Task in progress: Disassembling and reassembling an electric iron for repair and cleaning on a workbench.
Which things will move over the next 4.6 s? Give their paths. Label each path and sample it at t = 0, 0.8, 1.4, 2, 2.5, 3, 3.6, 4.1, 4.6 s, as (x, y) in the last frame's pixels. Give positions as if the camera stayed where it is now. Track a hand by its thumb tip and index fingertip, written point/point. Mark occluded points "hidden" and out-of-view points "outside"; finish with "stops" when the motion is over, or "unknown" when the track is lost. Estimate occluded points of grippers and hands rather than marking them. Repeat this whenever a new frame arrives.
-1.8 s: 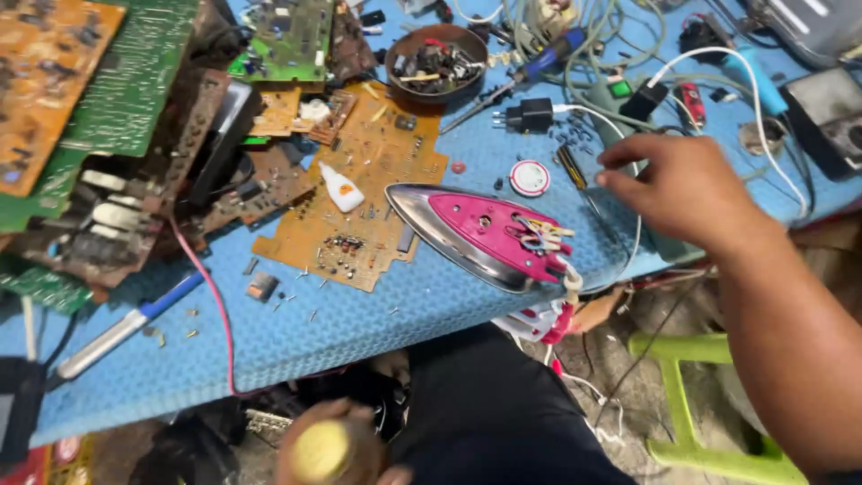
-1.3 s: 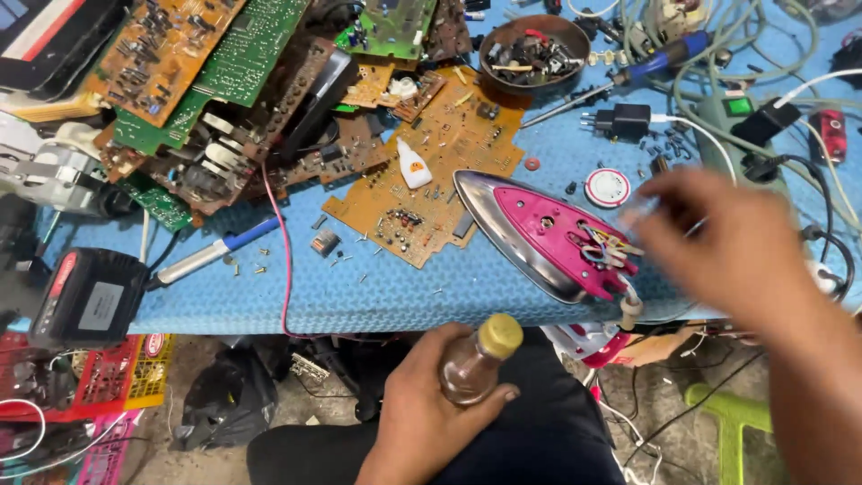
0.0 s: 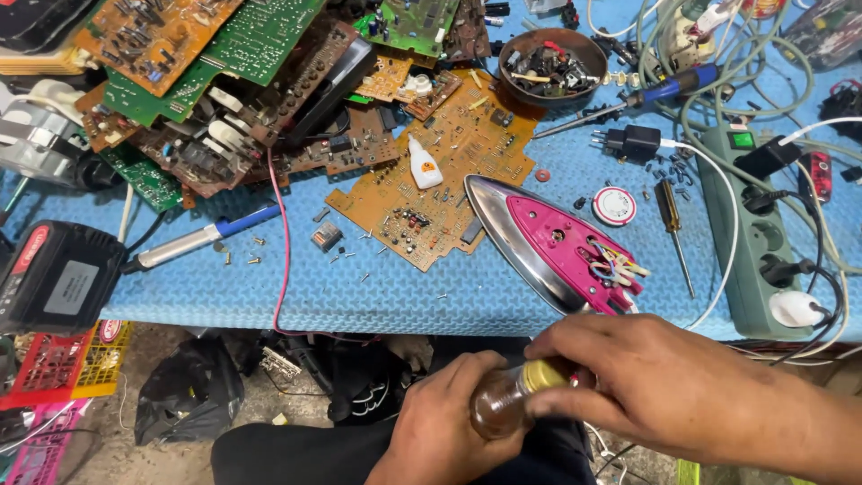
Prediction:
small glass bottle of amber liquid: (504, 400) (490, 375) (499, 366) (474, 359) (482, 350) (506, 353) (508, 344) (496, 326) (487, 328)
yellow bottle cap: (543, 377) (553, 331) (562, 294) (592, 162) stops
small screwdriver with black and amber handle: (672, 226) (672, 226) (672, 226) (672, 226) (716, 190) (716, 252) (595, 280) (703, 213) (670, 198)
left hand: (528, 419)/(501, 362) (517, 392)/(497, 339) (516, 388)/(494, 329) (501, 385)/(474, 326) (513, 379)/(482, 320) (521, 385)/(498, 324) (521, 385)/(492, 322) (526, 361)/(492, 307) (519, 360)/(481, 306)
right hand: (538, 412)/(527, 361) (550, 361)/(505, 360) (574, 315)/(551, 318) (664, 190)/(685, 182) (696, 200)/(705, 172) (729, 274)/(756, 216) (603, 290)/(602, 241) (731, 224)/(736, 195) (683, 211)/(712, 186)

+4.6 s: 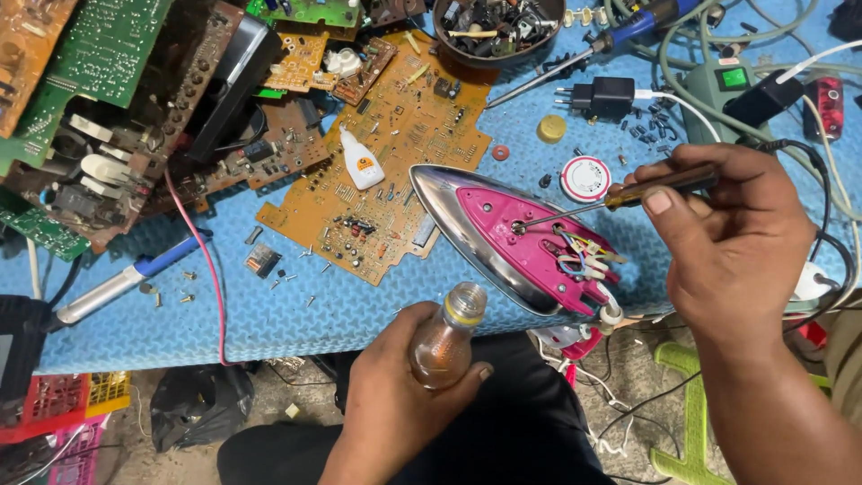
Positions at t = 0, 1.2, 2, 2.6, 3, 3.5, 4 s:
small glass bottle of amber liquid: (447, 339) (446, 337) (447, 339) (456, 343) (463, 351) (466, 348) (454, 336)
small screwdriver with black and amber handle: (624, 197) (544, 182) (546, 183) (652, 223) (608, 284) (557, 307) (643, 250)
right hand: (654, 189)/(688, 154) (569, 177)/(588, 124) (543, 202)/(554, 145) (730, 224)/(762, 137) (639, 279)/(671, 208) (569, 320)/(578, 249) (698, 256)/(743, 183)

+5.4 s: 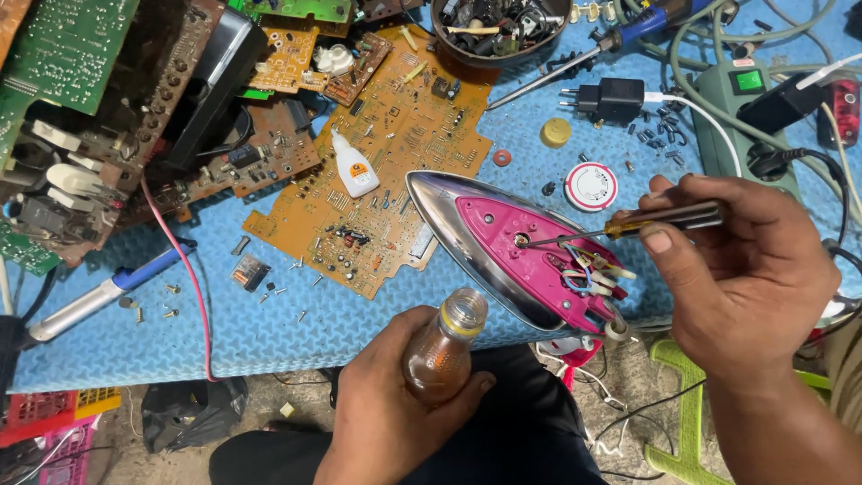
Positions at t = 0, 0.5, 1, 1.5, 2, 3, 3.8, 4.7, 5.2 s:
small glass bottle of amber liquid: (443, 350) (443, 351) (445, 350) (459, 357) (478, 375) (449, 359) (448, 355) (450, 356) (399, 381)
small screwdriver with black and amber handle: (625, 226) (625, 228) (624, 230) (733, 286) (546, 353) (667, 207) (631, 208) (661, 209) (691, 176)
left hand: (485, 384)/(442, 321) (486, 386)/(443, 324) (487, 384)/(444, 321) (489, 393)/(450, 323) (488, 410)/(466, 338) (481, 395)/(439, 327) (483, 392)/(440, 324) (480, 392)/(439, 325) (447, 414)/(389, 343)
right hand: (652, 229)/(701, 185) (653, 234)/(703, 192) (649, 237)/(699, 193) (821, 269)/(808, 243) (556, 370)/(566, 306) (703, 199)/(763, 159) (660, 200)/(703, 158) (705, 207)/(759, 167) unknown

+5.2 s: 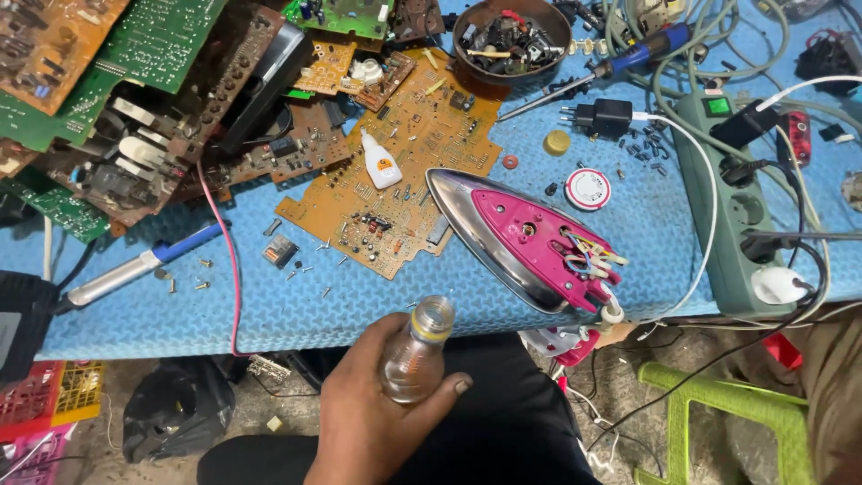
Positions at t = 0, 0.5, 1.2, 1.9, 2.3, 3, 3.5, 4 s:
small glass bottle of amber liquid: (418, 353) (382, 384) (381, 376) (415, 387) (404, 398) (392, 408) (376, 397) (351, 390)
yellow bottle cap: (556, 141) (556, 141) (564, 143) (436, 367) (450, 330) (461, 324) (401, 354) (374, 344)
small screwdriver with black and amber handle: (675, 173) (697, 152) (639, 228) (509, 399) (490, 354) (482, 327) (412, 376) (377, 356)
left hand: (462, 383)/(408, 320) (434, 404)/(375, 341) (427, 399)/(377, 340) (456, 416)/(404, 349) (435, 430)/(387, 363) (408, 447)/(373, 369) (408, 430)/(349, 355) (397, 402)/(333, 325)

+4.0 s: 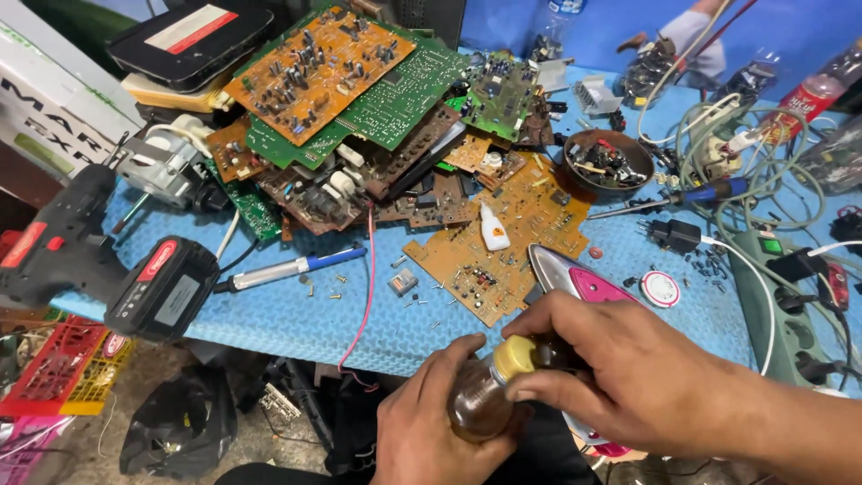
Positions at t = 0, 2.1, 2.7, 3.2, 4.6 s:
small screwdriver with black and amber handle: (555, 354) hidden hidden (614, 206) (618, 245)

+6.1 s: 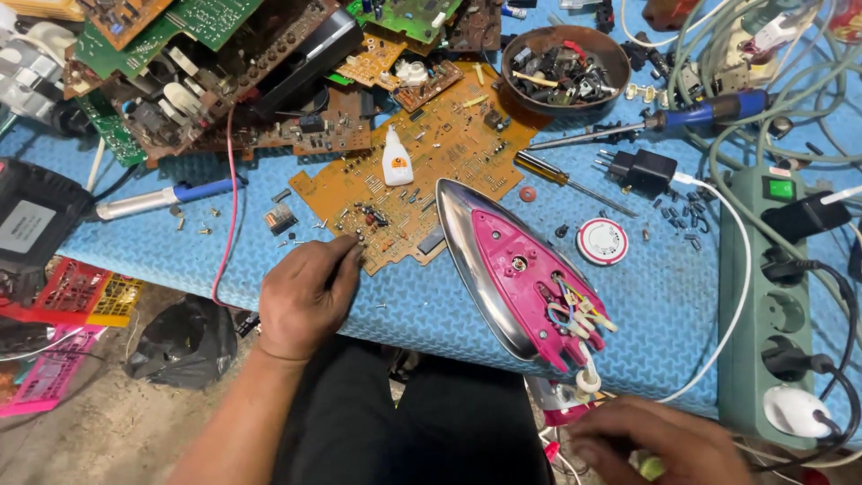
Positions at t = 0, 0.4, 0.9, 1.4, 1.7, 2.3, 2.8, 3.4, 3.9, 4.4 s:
small black round knob piece: (562, 230) (562, 230) (562, 230) (562, 230) (562, 230) (603, 275) (597, 266) (514, 244) stops
left hand: (357, 254)/(356, 241) (367, 254)/(366, 243) (370, 256)/(365, 246) (498, 451)/(491, 454) (499, 444)/(485, 436) (431, 383)/(442, 383) (466, 438)/(466, 433) (450, 387)/(444, 382) (475, 416)/(460, 414) (480, 411)/(466, 410)
right hand: (577, 442)/(573, 434) (573, 295)/(569, 278) (520, 255)/(517, 242) (598, 193)/(602, 184) (560, 219)/(550, 193) (596, 270)/(589, 249) (590, 254)/(594, 240) (511, 246)/(500, 222) (503, 248)/(497, 224) (499, 241)/(492, 222)

